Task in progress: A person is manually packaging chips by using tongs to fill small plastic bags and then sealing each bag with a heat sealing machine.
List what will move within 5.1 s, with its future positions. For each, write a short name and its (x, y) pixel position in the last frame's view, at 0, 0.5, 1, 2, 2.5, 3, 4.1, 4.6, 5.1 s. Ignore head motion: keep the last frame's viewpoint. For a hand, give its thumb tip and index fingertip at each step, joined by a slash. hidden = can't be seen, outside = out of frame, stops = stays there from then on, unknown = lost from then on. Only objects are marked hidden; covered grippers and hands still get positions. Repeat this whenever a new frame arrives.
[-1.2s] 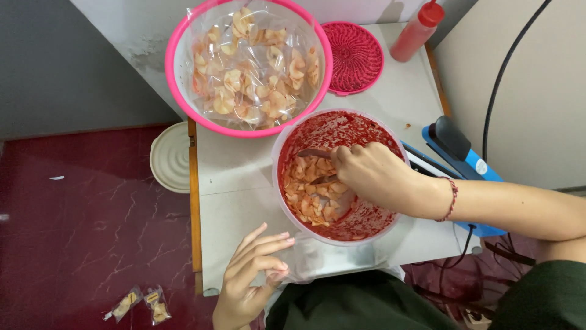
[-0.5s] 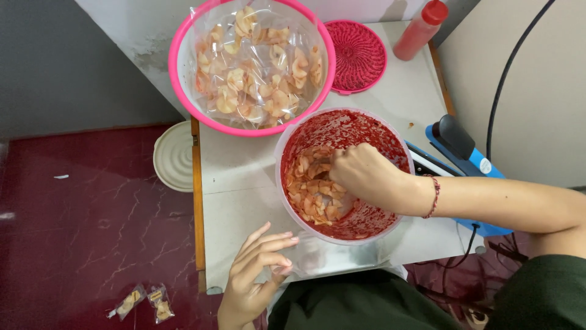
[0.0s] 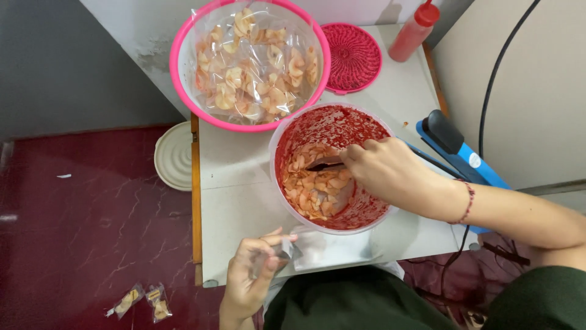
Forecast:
metal tongs with black tips: (339, 161) (331, 164) (387, 163) (460, 216) (441, 217) (399, 169) (324, 154) (325, 157) (329, 160)
small clear plastic bag: (282, 257) (291, 264) (310, 283) (335, 261) (334, 260) (320, 259) (304, 250) (306, 253) (307, 254)
left hand: (275, 259)/(274, 255) (284, 262)/(285, 261) (309, 259)/(304, 259) (344, 268)/(334, 258) (344, 265)/(335, 258) (333, 261)/(327, 255) (310, 255)/(303, 253) (314, 259)/(306, 255) (315, 260)/(306, 257)
right hand: (358, 164)/(352, 160) (345, 155)/(349, 168) (406, 175)/(396, 150) (495, 233)/(469, 199) (477, 234)/(451, 198) (416, 180)/(410, 147) (343, 148)/(345, 153) (343, 155)/(345, 163) (351, 159)/(354, 167)

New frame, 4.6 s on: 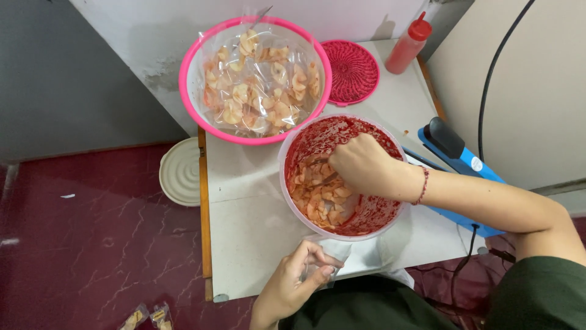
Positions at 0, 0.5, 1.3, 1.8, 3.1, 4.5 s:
metal tongs with black tips: (333, 167) (338, 170) (338, 166) (348, 158) (398, 159) (343, 182)
small clear plastic bag: (322, 262) (324, 263) (328, 266) (330, 267) (329, 276) (329, 265)
right hand: (351, 164)/(353, 172) (359, 168)/(363, 175) (360, 162)/(362, 174) (362, 163)/(370, 171) (424, 166)/(403, 158) (365, 174)/(361, 177)

